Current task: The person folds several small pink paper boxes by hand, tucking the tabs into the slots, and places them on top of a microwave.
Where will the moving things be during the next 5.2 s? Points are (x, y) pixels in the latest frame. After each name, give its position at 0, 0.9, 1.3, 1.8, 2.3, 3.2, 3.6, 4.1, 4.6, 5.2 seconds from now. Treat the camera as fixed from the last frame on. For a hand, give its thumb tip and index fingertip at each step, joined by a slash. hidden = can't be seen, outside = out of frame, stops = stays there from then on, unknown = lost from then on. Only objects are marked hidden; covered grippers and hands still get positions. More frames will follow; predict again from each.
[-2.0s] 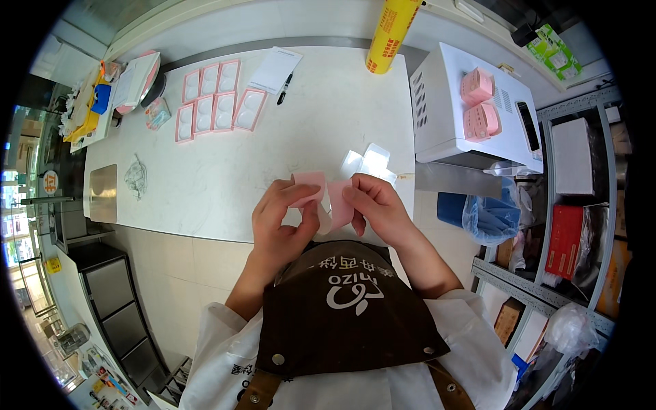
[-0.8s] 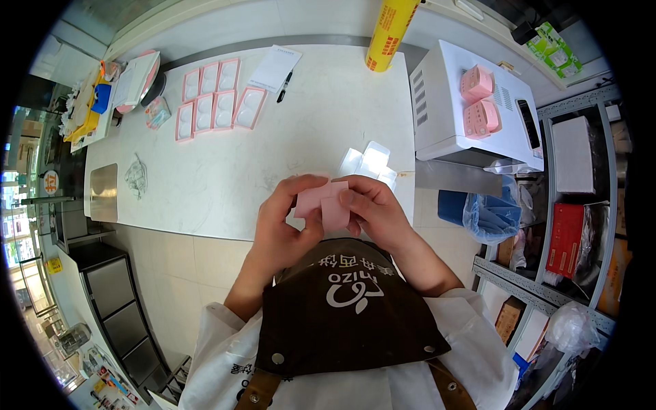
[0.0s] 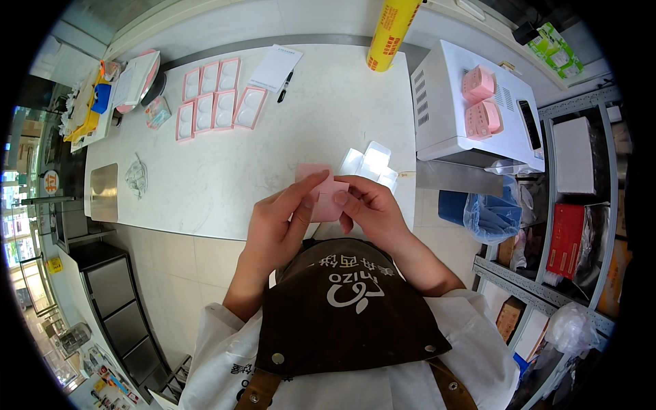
pink paper box sleeve: (321, 193) (313, 178) (325, 186) (329, 178) (313, 200) (317, 189) (328, 187) (320, 184) (321, 188) (521, 114)
left hand: (309, 196)/(320, 171) (303, 186)/(295, 151) (319, 191)/(322, 171) (325, 193)/(315, 160) (304, 188)/(309, 181) (303, 192)/(308, 166) (326, 199)/(325, 164) (305, 189)/(310, 162) (299, 179)/(301, 143) (321, 185)/(325, 166)
right hand: (338, 196)/(327, 185) (330, 202)/(322, 183) (329, 211)/(317, 205) (331, 206)/(328, 200) (328, 206)/(327, 193) (334, 201)/(336, 182) (331, 205)/(332, 191) (342, 192)/(338, 176) (342, 208)/(338, 188) (524, 137)/(523, 130)

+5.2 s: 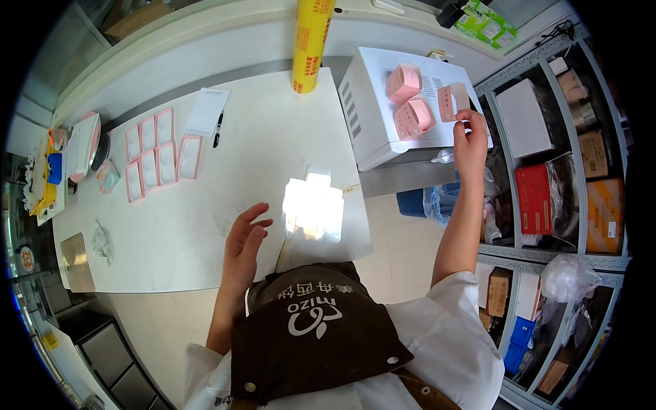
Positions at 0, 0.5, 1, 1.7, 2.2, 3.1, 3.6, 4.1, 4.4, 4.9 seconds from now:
pink paper box sleeve: (453, 101) (421, 116) stops
clear plastic folding box: hidden hidden (314, 221) (315, 218) (280, 233) (238, 211) (253, 222) (255, 240) (255, 234) (256, 240)
stack of flat clear plastic box blanks: (313, 208) (313, 208) (319, 223) (324, 219) (302, 232) (290, 203) stops
left hand: (261, 228)/(263, 208) (269, 229)/(271, 217) (293, 216)/(287, 212) (282, 238)/(294, 230) (225, 257)/(234, 257) (198, 209)/(210, 205) (226, 217)/(225, 215) (234, 223)/(242, 217) (235, 215)/(245, 209) (238, 224)/(245, 208)
right hand: (461, 124)/(458, 118) (453, 141)/(453, 132) (333, 220)/(335, 216) (336, 201)/(332, 201) (325, 203)/(319, 199) (288, 185)/(299, 147) (284, 226)/(280, 219) (268, 234)/(260, 225) (272, 227)/(264, 218) (274, 232)/(263, 220)

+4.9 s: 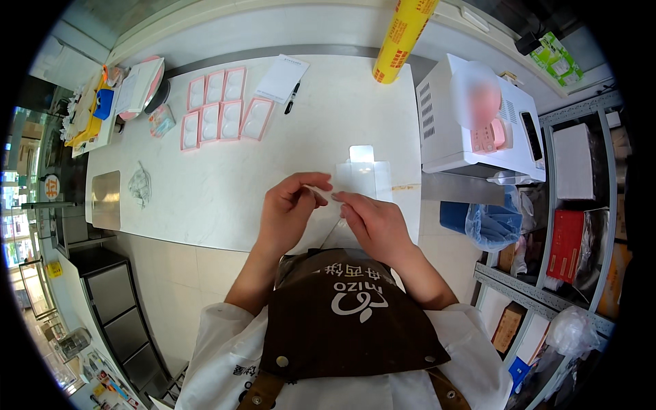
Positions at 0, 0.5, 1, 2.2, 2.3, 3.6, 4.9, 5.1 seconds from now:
clear plastic folding box: (328, 212) (326, 212) (341, 213) (377, 204) (381, 203) (387, 211) (364, 192) (365, 191)
thin clear protective film: hidden hidden (317, 176) (304, 194) (308, 191) (407, 142) stops
left hand: (313, 192)/(325, 178) (310, 191)/(311, 184) (332, 204)/(330, 197) (290, 187)/(296, 206) (292, 182)/(297, 204) (348, 218)/(356, 216) (337, 216)/(337, 192) (340, 220)/(338, 197)
right hand: (348, 208)/(340, 194) (346, 211)/(337, 193) (360, 182)/(348, 183) (447, 175)/(439, 168) (449, 181)/(442, 174) (411, 219)/(397, 208) (381, 188)/(371, 177) (383, 191)/(372, 181)

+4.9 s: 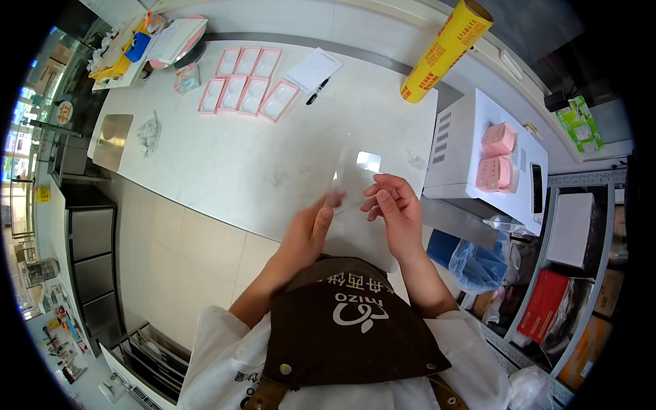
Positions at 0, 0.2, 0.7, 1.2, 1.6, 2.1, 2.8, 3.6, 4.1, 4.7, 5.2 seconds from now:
clear plastic folding box: (361, 192) (362, 191) (326, 199) (331, 201) (345, 193) (330, 197) (348, 230) (334, 244) (329, 231) (339, 236) (340, 234)
left hand: (330, 207)/(336, 186) (331, 212)/(335, 191) (300, 191)/(292, 147) (315, 209)/(321, 167) (333, 195)/(343, 172) (280, 166)/(285, 181) (345, 244)/(357, 209) (336, 252)/(345, 223) (310, 206)/(324, 182) (335, 238)/(329, 172) (344, 251)/(349, 188)
right hand: (379, 193)/(371, 180) (379, 195)/(372, 183) (345, 224)/(335, 213) (338, 224)/(332, 215) (351, 215)/(345, 207) (383, 220)/(376, 199) (363, 241)/(357, 230) (343, 258)/(338, 243) (355, 245)/(346, 250) (368, 244)/(362, 246) (360, 244)/(357, 249)

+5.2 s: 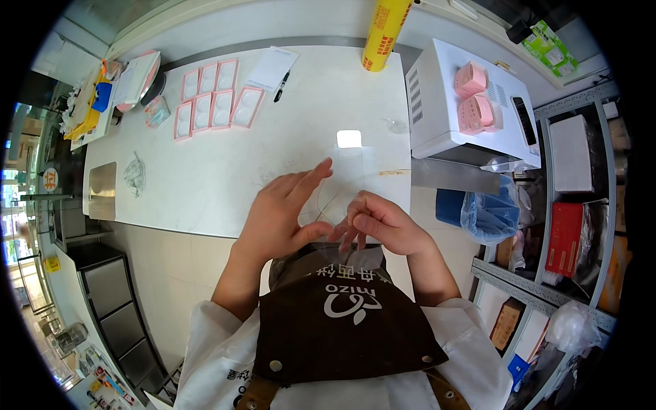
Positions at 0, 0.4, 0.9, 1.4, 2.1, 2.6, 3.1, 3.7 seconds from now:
clear plastic folding box: (333, 213) (343, 204) (349, 140) (342, 109) stops
stack of flat clear plastic box blanks: (351, 174) (351, 174) (351, 174) (350, 172) (343, 182) (338, 194) (356, 190) (360, 179)
flat clear plastic box blank: hidden hidden hidden hidden (339, 180) (326, 192) (292, 190) (323, 185)
left hand: (337, 227)/(326, 163) (331, 203)/(337, 171) (292, 157)/(281, 134) (322, 193)/(316, 184) (311, 177)/(318, 182) (287, 183)/(295, 189) (257, 172)/(253, 184) (293, 167)/(287, 168)
right hand: (354, 217)/(353, 223) (358, 201)/(356, 208) (363, 131)/(364, 136) (363, 142)/(366, 130) (364, 176)/(362, 176) (362, 182)/(358, 177) (380, 178)/(389, 161) (359, 185)/(355, 176)

